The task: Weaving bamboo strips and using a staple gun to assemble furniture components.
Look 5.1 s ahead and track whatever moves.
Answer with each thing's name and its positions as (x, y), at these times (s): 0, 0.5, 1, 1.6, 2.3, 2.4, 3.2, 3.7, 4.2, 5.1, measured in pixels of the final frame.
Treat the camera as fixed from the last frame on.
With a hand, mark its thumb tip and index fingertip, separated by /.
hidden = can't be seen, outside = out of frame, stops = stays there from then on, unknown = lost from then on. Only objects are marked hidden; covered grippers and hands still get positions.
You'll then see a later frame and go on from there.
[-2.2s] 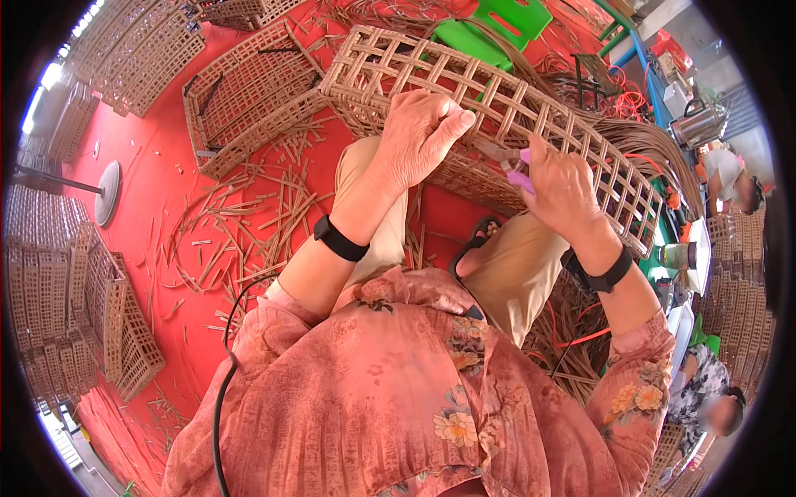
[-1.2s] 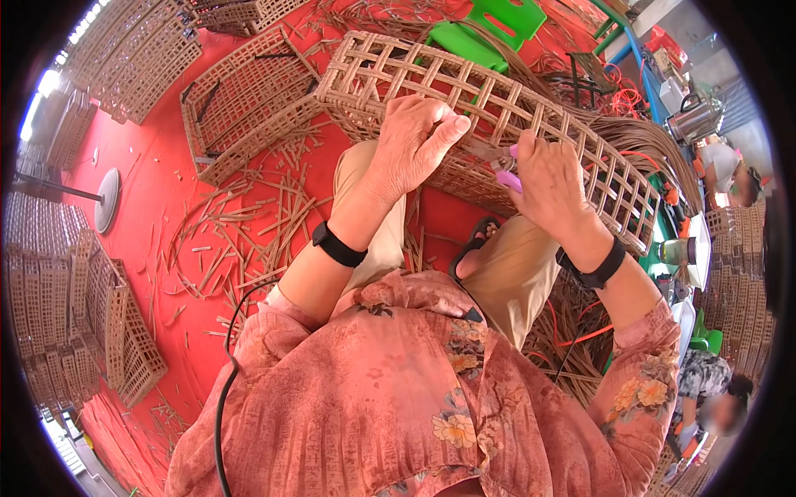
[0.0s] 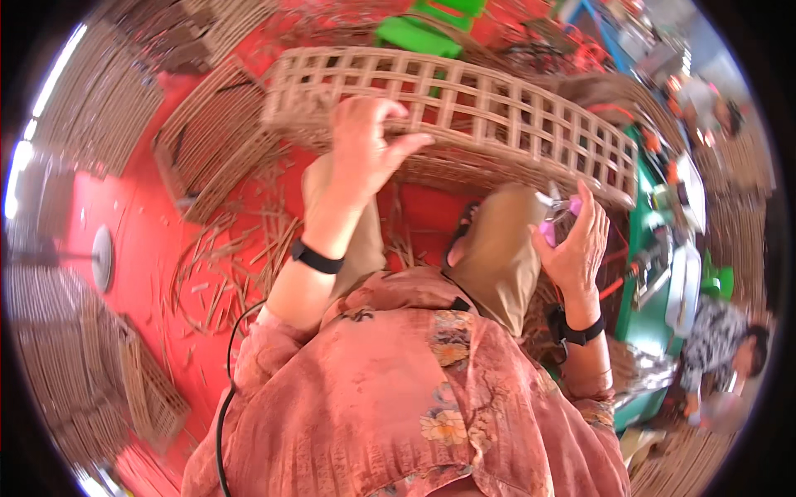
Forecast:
woven lattice basket with black braces: (454, 122) (482, 132) (480, 131) (470, 129) (462, 146) (462, 151) (446, 184) (463, 130) (448, 58) (281, 141)
purple-handled cutters: (558, 211) (645, 332) (642, 329) (639, 326) (639, 326) (639, 326) (639, 326) hidden hidden hidden
left hand: (424, 138)/(396, 117) (397, 130)/(377, 116) (379, 127)/(373, 119) (373, 123)/(379, 118) (341, 121)/(339, 111) (338, 125)/(334, 113) (450, 233)/(436, 197) (460, 146)/(443, 128) (457, 64)/outside (191, 10)/(174, 11)
right hand: (542, 226)/(585, 182) (636, 319)/(649, 332) (635, 309)/(649, 324) (653, 231)/(662, 228) (620, 213)/(612, 207) (613, 227)/(604, 223) (593, 260)/(589, 243) (596, 222)/(593, 208) (477, 33)/(448, 31) (383, 223)/(384, 231)

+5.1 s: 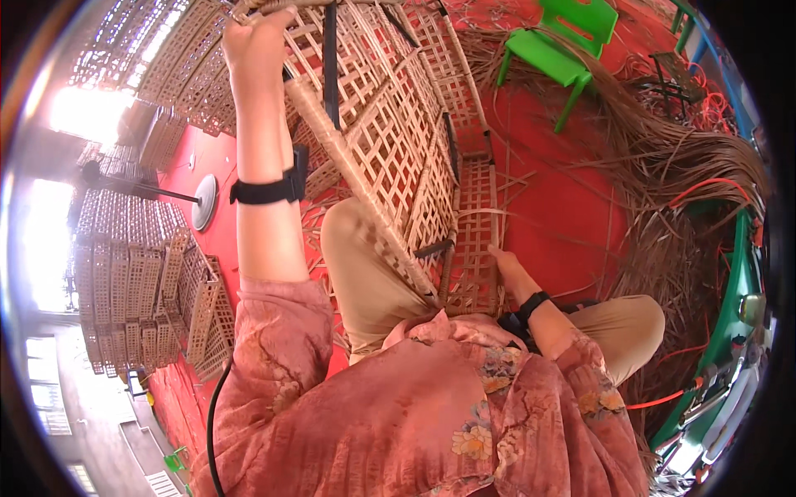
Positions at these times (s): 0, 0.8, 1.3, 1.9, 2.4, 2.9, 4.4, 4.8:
woven lattice basket with black braces: (400, 149) (384, 153) (384, 146) (383, 136) (383, 150) (386, 159) (418, 143) (513, 130)
left hand: (296, 7)/(278, 5) (250, 31)/(213, 24) (231, 86)/(206, 92) (229, 119)/(214, 121) (230, 141)/(217, 145) (229, 151)/(217, 157) (251, 164)/(242, 161) (350, 187)/(346, 189)
right hand: (490, 249)/(489, 256) (488, 256)/(480, 238) (500, 218)/(494, 219) (506, 200)/(502, 202) (521, 195)/(518, 200) (517, 221)/(514, 226) (579, 187)/(579, 180) unknown

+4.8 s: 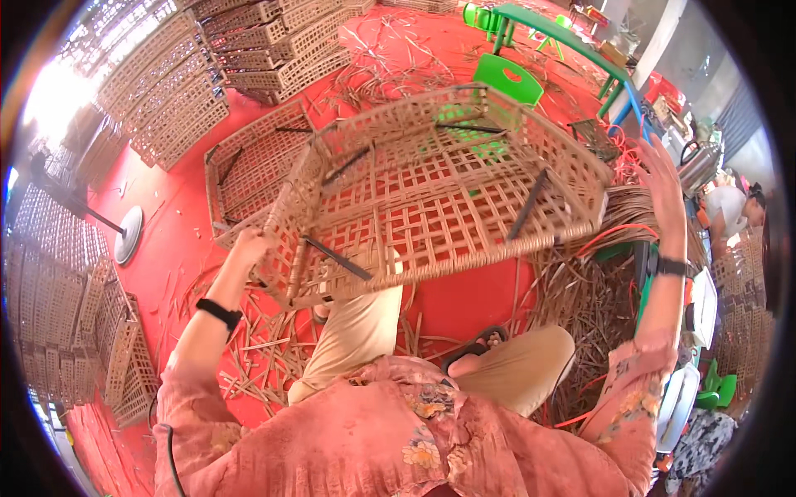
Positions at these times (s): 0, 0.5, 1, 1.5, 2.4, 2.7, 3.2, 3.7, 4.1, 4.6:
woven lattice basket with black braces: (429, 196) (427, 166) (432, 153) (426, 188) stops
left hand: (276, 241)/(272, 243) (324, 254)/(318, 260) (414, 195)/(412, 204) (466, 286)/(461, 292) unknown
right hand: (652, 162)/(643, 142) (560, 270)/(555, 254) (467, 216)/(464, 221) (499, 256)/(507, 257) (520, 256)/(527, 249) (563, 291)/(572, 277) (587, 338)/(587, 322) (584, 349)/(590, 331) (581, 350)/(586, 328) (541, 309)/(548, 293)

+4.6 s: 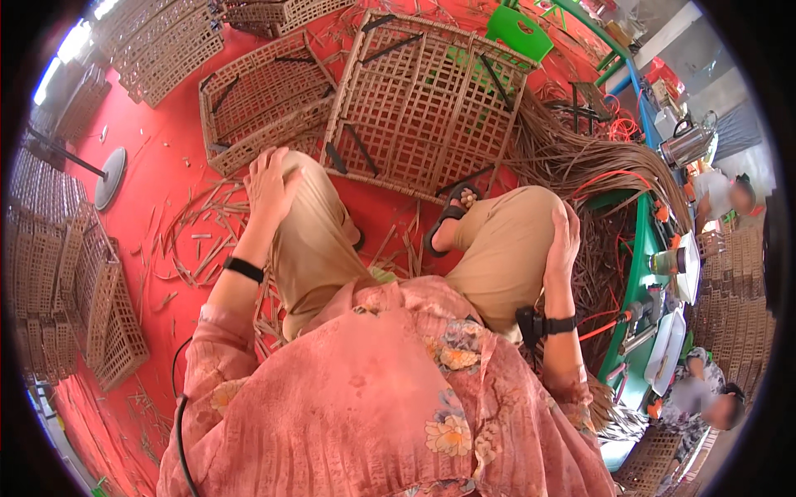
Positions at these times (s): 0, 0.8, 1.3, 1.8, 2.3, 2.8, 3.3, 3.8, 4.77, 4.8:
woven lattice basket with black braces: (425, 109) (425, 109) (432, 118) (425, 119) (440, 110) (447, 114) (426, 101) (441, 103) (420, 100) (418, 100)
long brown weaving strip: hidden hidden (506, 91) (494, 104) (568, 121) (597, 152) (674, 200) (505, 243) (453, 158) (444, 159)
left hand: (300, 170)/(285, 147) (390, 87)/(377, 71) (422, 69)/(443, 37) (425, 77)/(443, 44) (432, 56)/(449, 31) (430, 58)/(451, 38) (392, 35)/(412, 17) (434, 46)/(455, 29) (413, 52)/(438, 23) (411, 51)/(436, 22)
right hand: (562, 209)/(562, 202) (558, 207)/(563, 201) (544, 212)/(546, 208) (497, 122)/(503, 116) (594, 157)/(569, 140) (635, 159)/(622, 125) unknown

